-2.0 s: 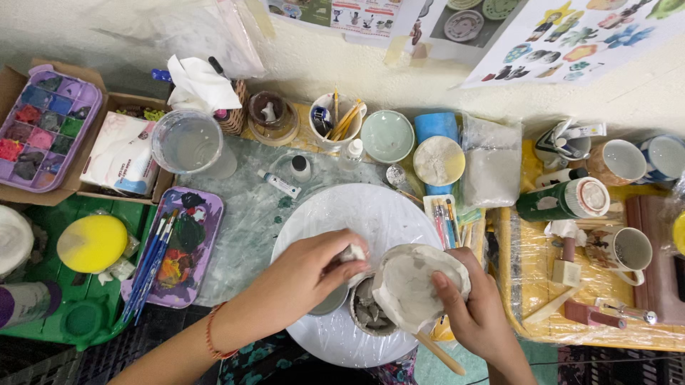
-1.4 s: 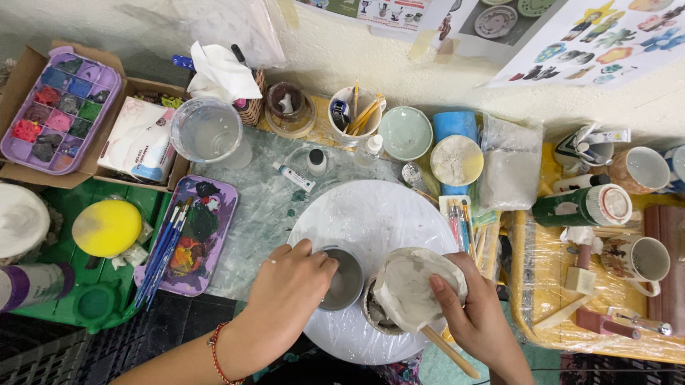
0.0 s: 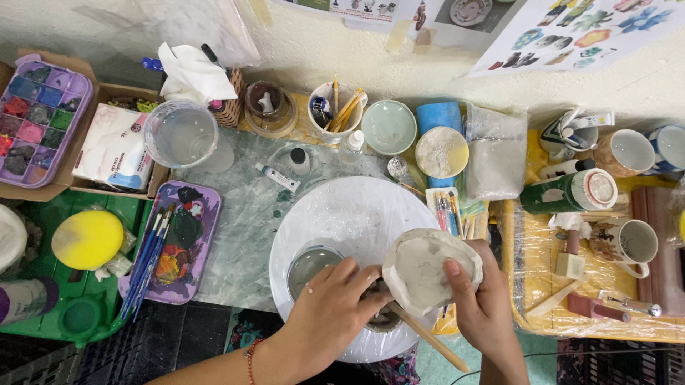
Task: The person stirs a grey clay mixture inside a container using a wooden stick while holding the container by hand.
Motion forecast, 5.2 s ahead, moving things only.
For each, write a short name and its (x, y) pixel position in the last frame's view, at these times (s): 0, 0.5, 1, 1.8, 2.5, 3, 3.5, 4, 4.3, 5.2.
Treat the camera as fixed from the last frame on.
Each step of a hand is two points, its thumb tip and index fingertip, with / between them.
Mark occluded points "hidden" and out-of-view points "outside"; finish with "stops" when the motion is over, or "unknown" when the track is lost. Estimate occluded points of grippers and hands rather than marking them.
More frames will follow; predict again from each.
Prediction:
shallow grey clay dish: (430, 269) (420, 249) (373, 218) (401, 121) (395, 124) stops
small blue water cup: (312, 272) (312, 272) (312, 272) (312, 272) (315, 279) (278, 274) (323, 280) (347, 276) (348, 278) (334, 272)
container of grey clay mixture: (382, 312) (382, 312) (382, 312) (382, 312) (370, 295) (382, 299) stops
wooden stirring stick: (430, 338) (430, 338) (430, 338) (430, 338) (430, 338) (430, 338) (427, 336) (411, 339) (401, 323) (443, 327)
left hand: (370, 315)/(389, 292) (382, 291)/(371, 266) (355, 214)/(346, 198) (349, 217)/(343, 217) (317, 319)/(327, 235) (294, 308)/(282, 230) (327, 322)/(326, 239) (348, 320)/(350, 233) (348, 320)/(353, 240) (339, 316)/(341, 231)
right hand: (451, 262)/(447, 256) (442, 250)/(436, 235) (400, 219)/(412, 238) (417, 139)/(432, 136) (388, 319)/(360, 302) (415, 303)/(399, 272) (420, 353)/(434, 318) (412, 356)/(434, 363) (398, 354)/(418, 344) (471, 348)/(463, 331)

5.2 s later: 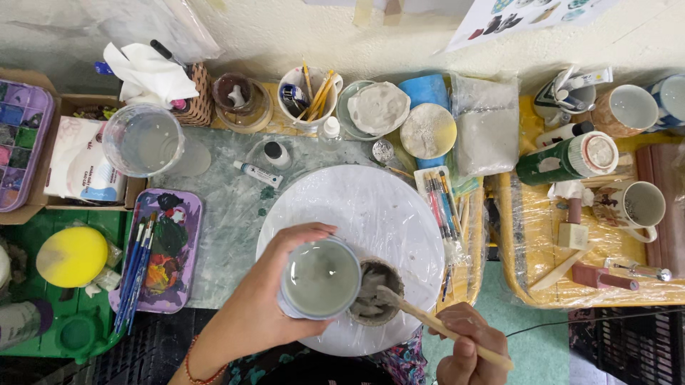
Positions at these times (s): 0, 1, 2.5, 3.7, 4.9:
small blue water cup: (320, 278) (215, 223) stops
wooden stirring stick: (439, 325) (411, 319) (398, 298) (388, 292) (384, 300)
left hand: (329, 323)/(323, 235) (246, 236)/(190, 202) (383, 335)/(375, 253) (382, 335)/(378, 257) (381, 339)/(381, 262)
right hand: (470, 340)/(461, 322) (451, 328)/(437, 319) (499, 355)/(459, 355) (487, 357)/(442, 352) (474, 378)/(433, 361)

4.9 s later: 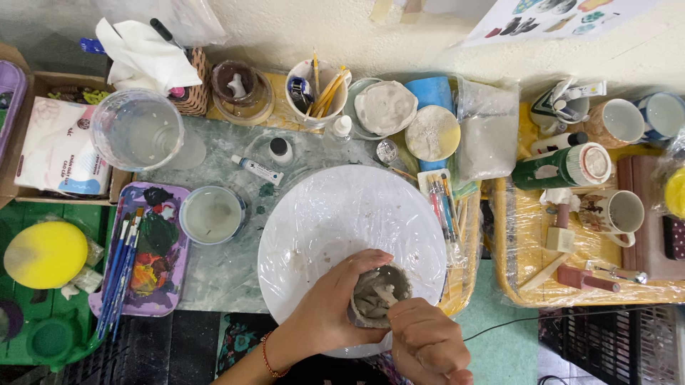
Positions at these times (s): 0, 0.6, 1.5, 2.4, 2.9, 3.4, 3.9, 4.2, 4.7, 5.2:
wooden stirring stick: (391, 301) (389, 299) (381, 282) (398, 302) (388, 306) (387, 299) (393, 307) (381, 307) (386, 295) (382, 295)
right hand: (479, 376)/(434, 358) (479, 374)/(434, 356) (417, 332)/(421, 337) (440, 324)/(446, 337) (471, 328)/(442, 335) (475, 323)/(440, 330) (497, 355)/(450, 352) (469, 374)/(437, 363) (478, 367)/(436, 354) (444, 373)/(430, 356)

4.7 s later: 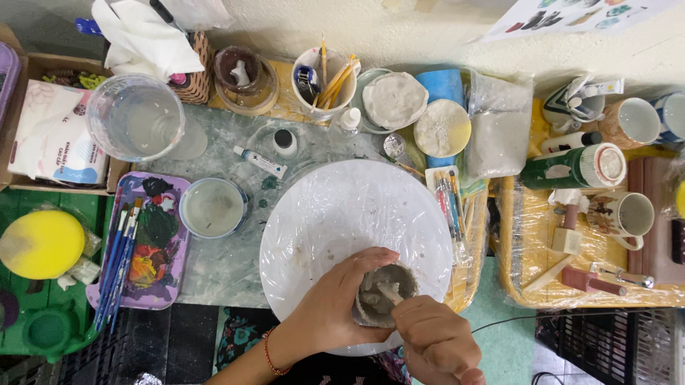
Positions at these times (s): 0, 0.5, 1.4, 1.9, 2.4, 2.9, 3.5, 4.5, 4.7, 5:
wooden stirring stick: (393, 296) (389, 296) (379, 297) (384, 299) (404, 310) (403, 305) (408, 308) (397, 309) (407, 304) (420, 305)
right hand: (487, 373)/(442, 356) (453, 379)/(436, 358) outside/(422, 368) outside/(431, 371) outside/(461, 378) outside/(433, 374) outside/(447, 375) outside/(420, 375) (423, 378)/(438, 375) (505, 360)/(467, 354)

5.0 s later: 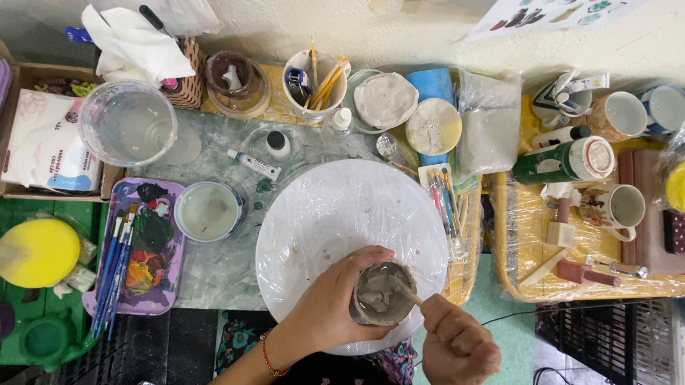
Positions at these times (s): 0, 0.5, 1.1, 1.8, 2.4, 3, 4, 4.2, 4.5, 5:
wooden stirring stick: (415, 299) (437, 306) (470, 298) (455, 280) (435, 307) (423, 311) (437, 309) (450, 308) (436, 312) (417, 320)
left hand: (393, 329)/(385, 256) (393, 330)/(387, 254) (392, 331)/(388, 255) (393, 330)/(388, 254) (379, 336)/(385, 254) (399, 336)/(396, 257) (402, 323)/(388, 250) (402, 323)/(387, 250) (399, 321)/(386, 249) (393, 324)/(383, 248)
right hand: (500, 351)/(463, 347) (517, 314)/(481, 340) (585, 367)/(530, 355) (563, 278)/(523, 302) (533, 359)/(496, 359) (486, 317)/(456, 330) (535, 315)/(500, 336) (545, 323)/(513, 347) (511, 355)/(459, 331) (435, 332)/(437, 319)

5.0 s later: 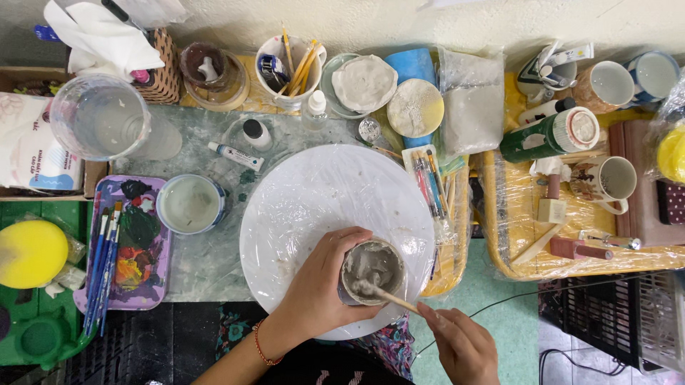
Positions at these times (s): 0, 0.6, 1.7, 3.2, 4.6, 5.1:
wooden stirring stick: (409, 307) (425, 308) (425, 306) (426, 307) (446, 315) (431, 288)
right hand: (428, 318)/(427, 304) (447, 335)/(445, 316) (437, 313)/(429, 307) (442, 326)/(438, 313) (466, 329)/(460, 314) (480, 335)/(454, 294)

